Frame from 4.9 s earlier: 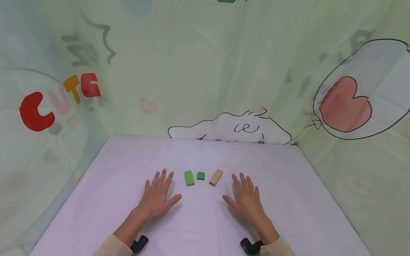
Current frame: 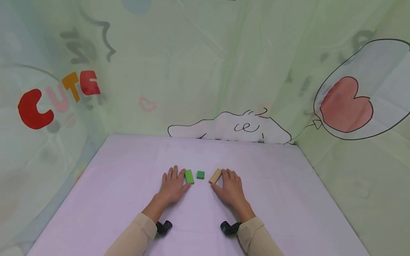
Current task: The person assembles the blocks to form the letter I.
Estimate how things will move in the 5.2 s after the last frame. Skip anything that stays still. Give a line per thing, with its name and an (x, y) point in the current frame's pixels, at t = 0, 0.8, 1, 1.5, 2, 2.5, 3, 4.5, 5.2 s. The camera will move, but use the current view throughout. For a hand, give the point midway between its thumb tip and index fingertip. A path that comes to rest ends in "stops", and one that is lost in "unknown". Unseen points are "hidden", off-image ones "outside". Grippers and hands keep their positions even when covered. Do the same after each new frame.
natural wooden rectangular block: (215, 176) (215, 177) (214, 178) (214, 179) (212, 182) (210, 184) (209, 187) (207, 192) (207, 192)
right hand: (227, 177) (227, 178) (226, 179) (225, 180) (224, 182) (222, 185) (220, 187) (218, 192) (219, 193)

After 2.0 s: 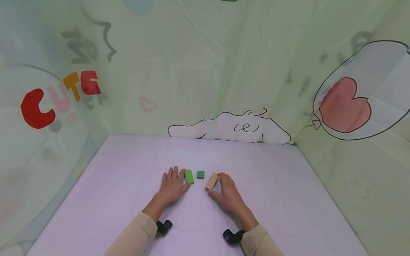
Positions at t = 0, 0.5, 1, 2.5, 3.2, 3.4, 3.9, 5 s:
natural wooden rectangular block: (212, 181) (210, 184) (209, 186) (207, 192) stops
right hand: (224, 182) (222, 184) (220, 187) (218, 192) stops

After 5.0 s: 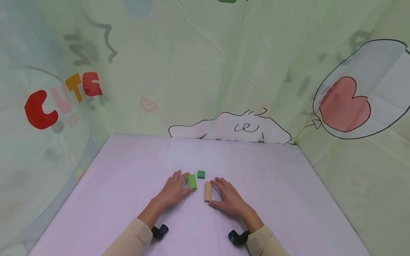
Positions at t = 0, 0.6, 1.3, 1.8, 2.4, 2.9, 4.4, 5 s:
light green rectangular block: (192, 182) (196, 188) (198, 194) (200, 199) (202, 205) (204, 208) (206, 211) (207, 210)
left hand: (200, 181) (204, 187) (206, 193) (208, 198) (211, 204) (213, 207) stops

